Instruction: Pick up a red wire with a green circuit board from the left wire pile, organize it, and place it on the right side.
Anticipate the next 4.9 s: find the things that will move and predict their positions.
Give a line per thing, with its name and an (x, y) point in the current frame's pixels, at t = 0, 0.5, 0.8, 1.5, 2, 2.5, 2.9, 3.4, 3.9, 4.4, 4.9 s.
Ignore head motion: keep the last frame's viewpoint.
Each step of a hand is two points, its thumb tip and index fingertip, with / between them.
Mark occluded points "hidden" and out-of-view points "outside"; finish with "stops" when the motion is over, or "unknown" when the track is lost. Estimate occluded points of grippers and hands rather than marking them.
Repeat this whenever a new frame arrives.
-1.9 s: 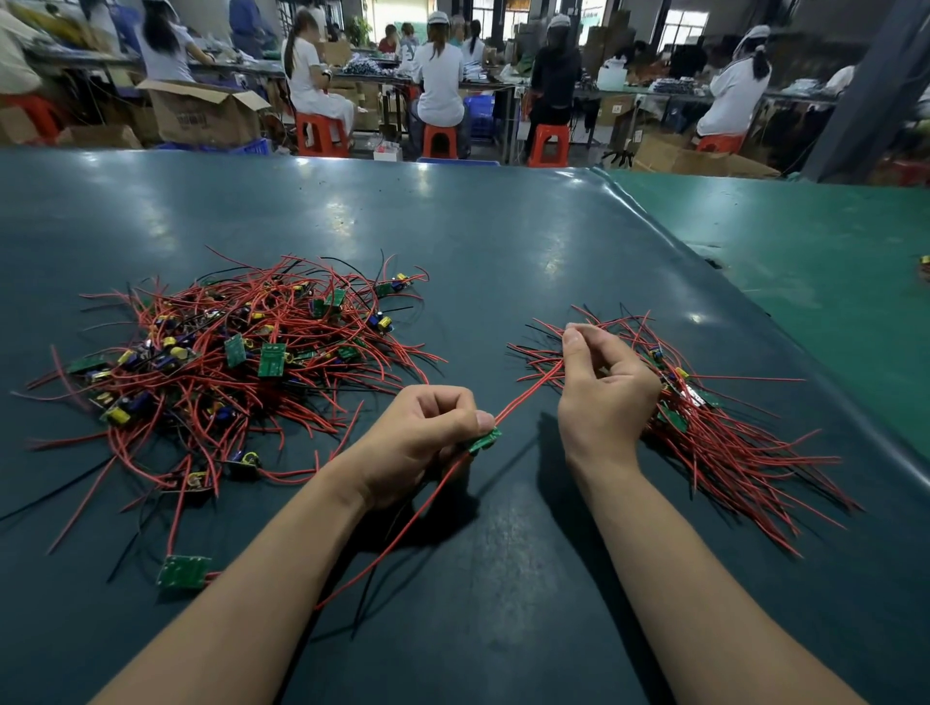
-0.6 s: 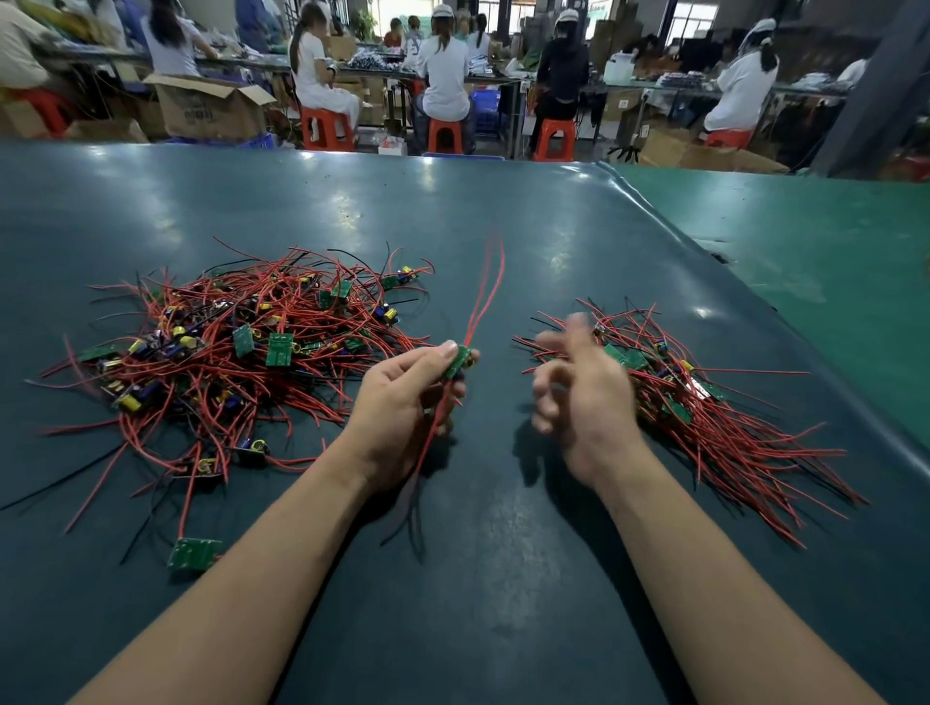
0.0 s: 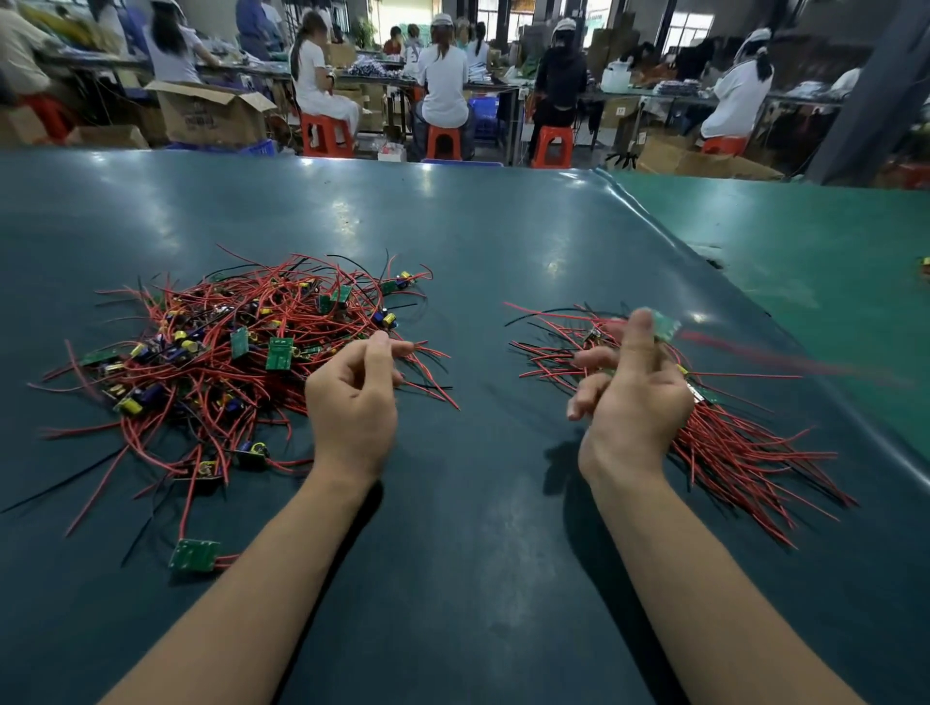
green circuit board with red wires: (663, 326) (678, 402) stops
green circuit board with red wires: (279, 353) (297, 333) (308, 320) (487, 387) (483, 377) (499, 382) (480, 366) (489, 378) (474, 381) stops
left hand: (377, 332)/(410, 350) (311, 365)/(286, 339) (332, 318)/(308, 293) (474, 381)/(470, 365) (461, 370)/(457, 368) (496, 402)/(493, 383) (479, 384)/(474, 372) (492, 399)/(482, 388) (475, 400)/(454, 398) (471, 405)/(456, 393) (482, 410)/(465, 394)
right hand: (634, 313)/(602, 341) (543, 335)/(519, 373) (529, 339)/(505, 381) (493, 369)/(490, 374) (493, 369)/(488, 372) (509, 361)/(507, 367) (539, 358)/(540, 356) (508, 367)/(507, 370) (607, 327)/(602, 336) (515, 361)/(511, 364) (502, 365)/(503, 377)

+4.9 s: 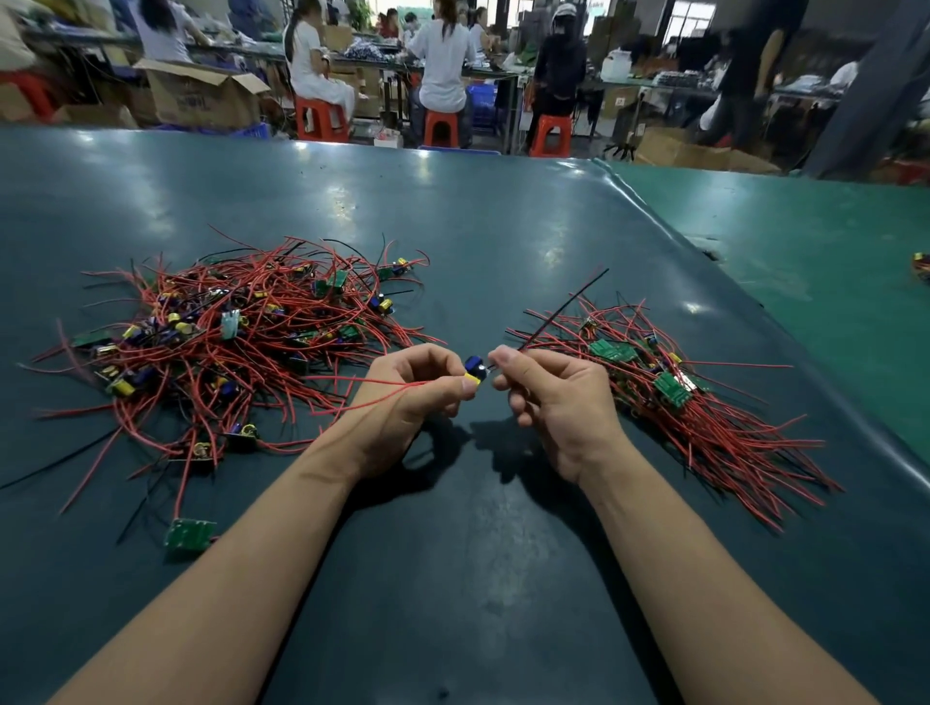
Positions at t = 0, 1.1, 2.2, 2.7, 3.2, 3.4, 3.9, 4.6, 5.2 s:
green circuit board with red wires: (474, 371) (465, 332) (469, 369) (456, 368) (435, 343) (473, 364) (646, 328) (722, 381) (722, 381)
left hand: (478, 395)/(462, 379) (468, 378)/(476, 337) (484, 380)/(483, 376) (469, 368)/(463, 386) (444, 342)/(449, 354) (459, 359)/(475, 365) (481, 366)/(479, 391) (330, 365)/(313, 337) (358, 325)/(357, 330)
right hand: (499, 352)/(499, 363) (483, 354)/(479, 330) (485, 355)/(479, 365) (562, 324)/(543, 329) (505, 342)/(492, 372) (463, 367)/(453, 396) (621, 319)/(584, 342) (502, 338)/(484, 376) (495, 346)/(480, 380)

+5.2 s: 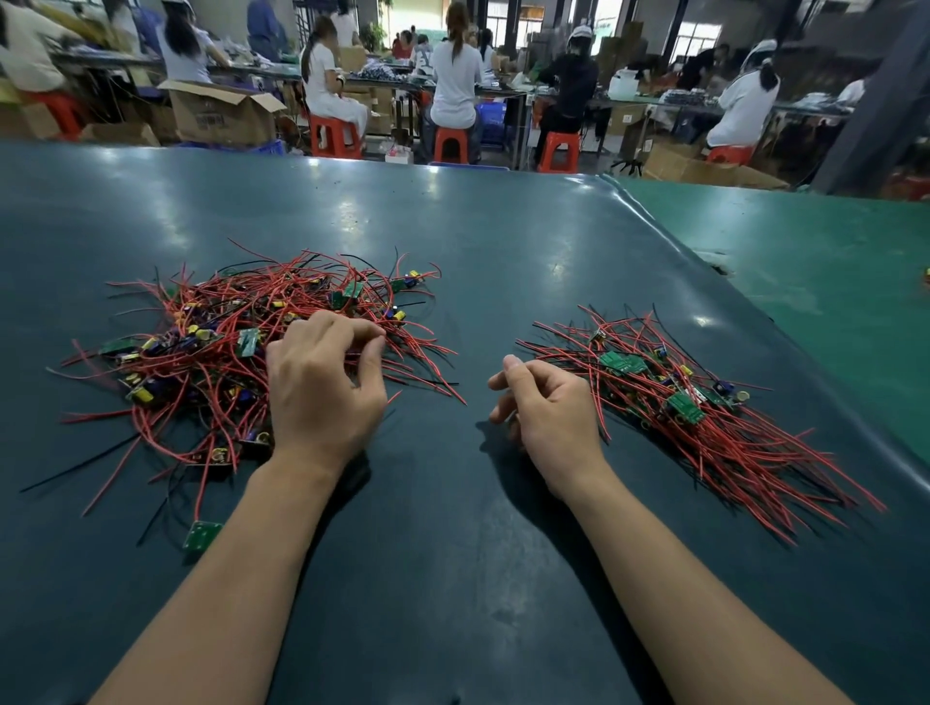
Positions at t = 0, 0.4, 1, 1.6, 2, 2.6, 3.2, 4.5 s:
green circuit board with red wires: hidden (338, 348) (414, 349) (495, 351) (498, 364) (482, 344) (418, 333) (490, 427)
left hand: (373, 335)/(372, 339) (290, 361)/(270, 328) (371, 361)/(346, 348) (466, 371)/(475, 337) (479, 390)/(496, 360) (481, 358)/(481, 343) (430, 333)/(436, 335) (508, 416)/(483, 431)
right hand: (507, 356)/(491, 390) (509, 359)/(494, 390) (504, 361)/(492, 392) (503, 356)/(493, 352) (509, 353)/(504, 350) (491, 362)/(479, 354) (502, 393)/(457, 381) (560, 337)/(553, 346)

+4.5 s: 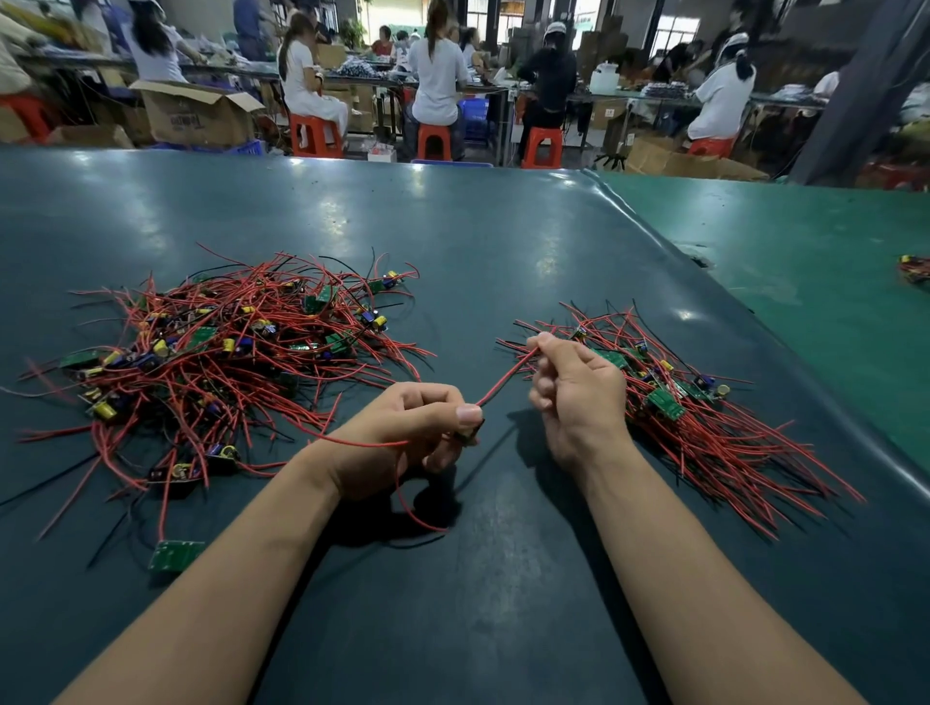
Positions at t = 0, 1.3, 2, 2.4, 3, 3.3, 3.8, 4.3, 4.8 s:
green circuit board with red wires: (469, 430) (458, 436) (430, 353) (431, 364) (456, 373) (453, 377) (450, 387) (442, 364) (462, 381)
left hand: (483, 420)/(458, 437) (473, 424)/(441, 443) (439, 365)/(435, 364) (442, 368)/(431, 389) (455, 380)/(459, 373) (468, 389)/(463, 377) (462, 388)/(448, 396) (449, 374)/(445, 366) (469, 393)/(465, 392)
right hand: (538, 336)/(531, 346) (526, 335)/(531, 350) (445, 380)/(449, 337) (449, 367)/(446, 362) (460, 368)/(455, 371) (465, 363)/(465, 372) (557, 334)/(557, 337) (474, 360)/(463, 381) (479, 358)/(487, 367)

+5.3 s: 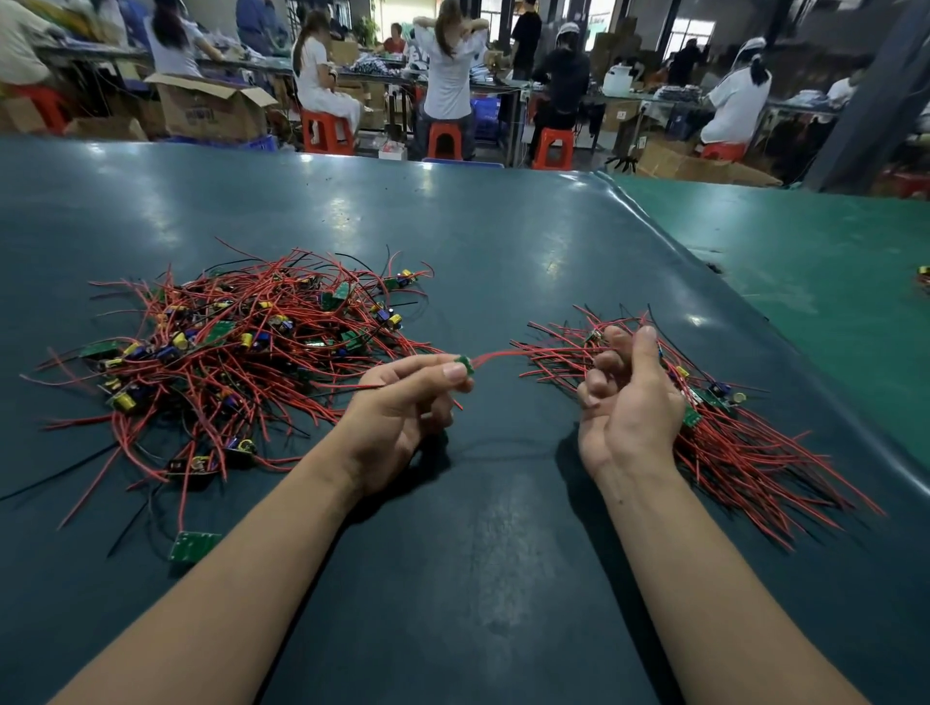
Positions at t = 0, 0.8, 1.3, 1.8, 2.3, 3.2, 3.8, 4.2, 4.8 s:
green circuit board with red wires: (464, 365) (637, 339) (645, 360) stops
green circuit board with red wires: hidden hidden hidden hidden hidden (477, 371) (473, 373) (456, 352) (483, 369)
left hand: (468, 379)/(470, 369) (464, 359)/(467, 378) (307, 386)/(303, 348) (302, 353)/(296, 348) (309, 373)/(312, 352) (466, 379)/(477, 354) (481, 377)/(471, 369) (435, 351)/(444, 350) (473, 378)/(476, 360)
right hand: (629, 326)/(601, 335) (615, 323)/(592, 351) (536, 340)/(515, 380) (531, 340)/(510, 383) (534, 341)/(513, 382) (506, 346)/(478, 370) (487, 364)/(481, 372) (501, 354)/(501, 351) (489, 356)/(483, 359)

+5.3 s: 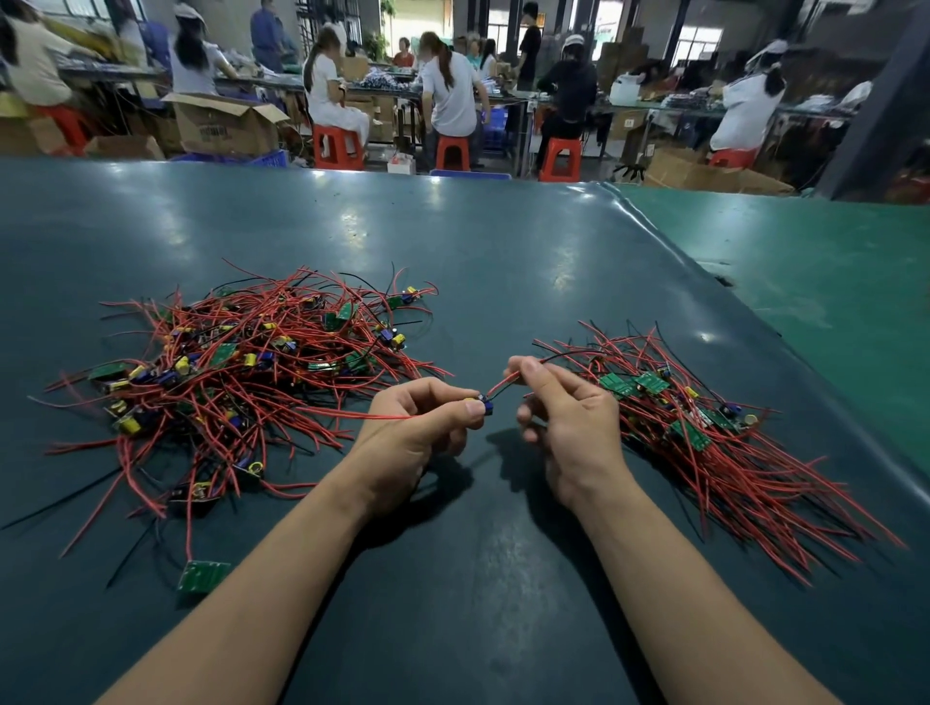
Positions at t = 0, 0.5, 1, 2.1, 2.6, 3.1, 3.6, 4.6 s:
green circuit board with red wires: (482, 406) (483, 416) (485, 419) (475, 391) (462, 393) (425, 371) (458, 378) (448, 374)
left hand: (483, 411)/(483, 408) (483, 423)/(481, 421) (483, 422)/(478, 422) (469, 400)/(474, 393) (460, 400)/(457, 390) (438, 379)/(431, 355) (465, 385)/(456, 361) (445, 373)/(441, 355)
right hand: (522, 362)/(510, 365) (555, 357)/(537, 368) (567, 366)/(557, 356) (494, 377)/(473, 391) (583, 349)/(565, 357) (455, 403)/(467, 357) (499, 373)/(494, 375) (652, 347)/(621, 357)

